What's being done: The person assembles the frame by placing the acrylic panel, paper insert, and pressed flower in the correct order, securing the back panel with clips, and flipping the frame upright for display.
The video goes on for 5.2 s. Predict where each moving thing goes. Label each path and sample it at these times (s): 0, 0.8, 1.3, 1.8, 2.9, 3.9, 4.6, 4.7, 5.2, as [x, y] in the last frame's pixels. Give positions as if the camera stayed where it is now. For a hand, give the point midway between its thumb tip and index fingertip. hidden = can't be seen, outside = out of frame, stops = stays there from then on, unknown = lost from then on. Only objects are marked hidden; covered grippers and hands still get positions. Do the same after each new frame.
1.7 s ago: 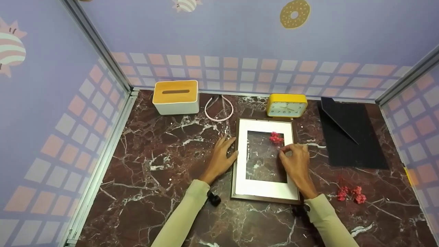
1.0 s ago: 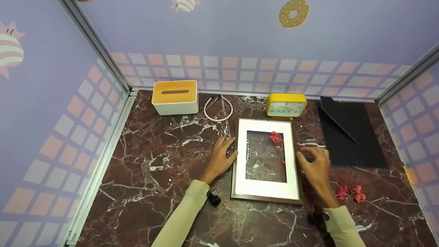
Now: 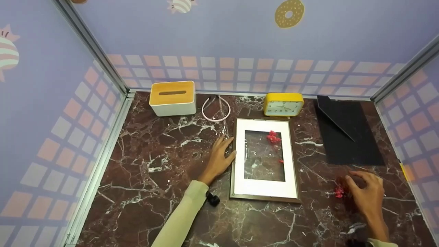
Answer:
right hand: [346, 172] [348, 185] [349, 181] [351, 172] [291, 150] [267, 152] [297, 149] [303, 150] [328, 160]

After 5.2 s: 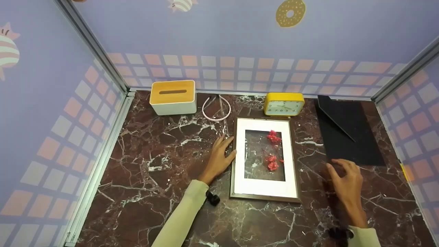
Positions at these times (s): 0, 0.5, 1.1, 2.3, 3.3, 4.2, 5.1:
slim red pressed flower sprig: [340, 190] [340, 190] hidden [326, 168] hidden hidden [252, 154]
right hand: [328, 160] [336, 172] [335, 175] [322, 166] [282, 148] [257, 143] [257, 140]

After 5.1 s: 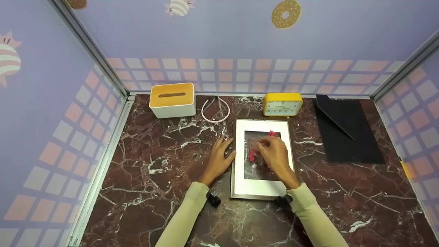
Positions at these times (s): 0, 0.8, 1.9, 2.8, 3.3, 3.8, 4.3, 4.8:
right hand: [256, 140] [293, 138] [350, 151] [374, 159] [369, 161] [367, 164] [375, 156] [378, 157]

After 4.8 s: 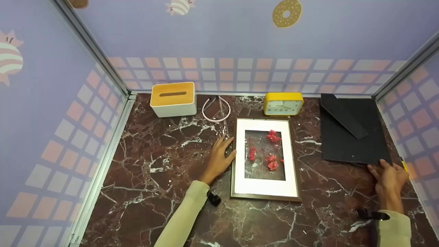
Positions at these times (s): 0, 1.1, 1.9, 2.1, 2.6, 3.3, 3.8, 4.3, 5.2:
black back panel with stand: [353, 130] [360, 118] [317, 123] [308, 126] [288, 134] [270, 159] [263, 168] [260, 176] [258, 161]
left hand: [232, 141] [232, 141] [232, 141] [232, 141] [231, 141] [221, 141] [219, 142] [219, 153] [207, 158]
right hand: [379, 157] [395, 154] [358, 142] [351, 142] [331, 138] [313, 144] [303, 146] [297, 146] [307, 143]

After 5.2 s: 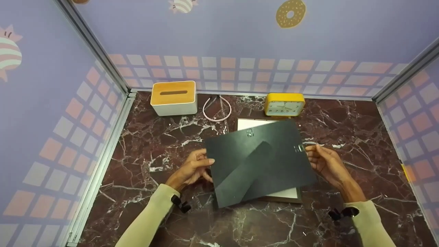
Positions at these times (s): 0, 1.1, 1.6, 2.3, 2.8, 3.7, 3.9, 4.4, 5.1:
black back panel with stand: [259, 162] [257, 137] [263, 136] [273, 136] [272, 152] [268, 156] stops
left hand: [208, 158] [224, 156] [235, 153] [231, 150] [237, 157] [237, 163] [238, 161] [238, 160] [233, 159]
right hand: [308, 144] [288, 148] [282, 145] [293, 144] [294, 151] [297, 165] stops

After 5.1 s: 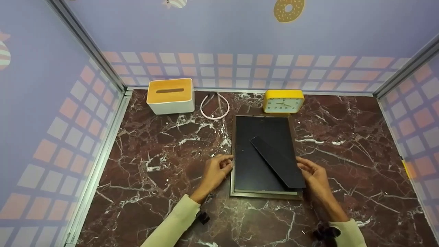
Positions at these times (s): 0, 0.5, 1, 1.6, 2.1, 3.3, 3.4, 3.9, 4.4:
picture frame with white mat: [265, 194] [265, 194] [265, 194] [265, 194] [265, 194] [265, 155] stops

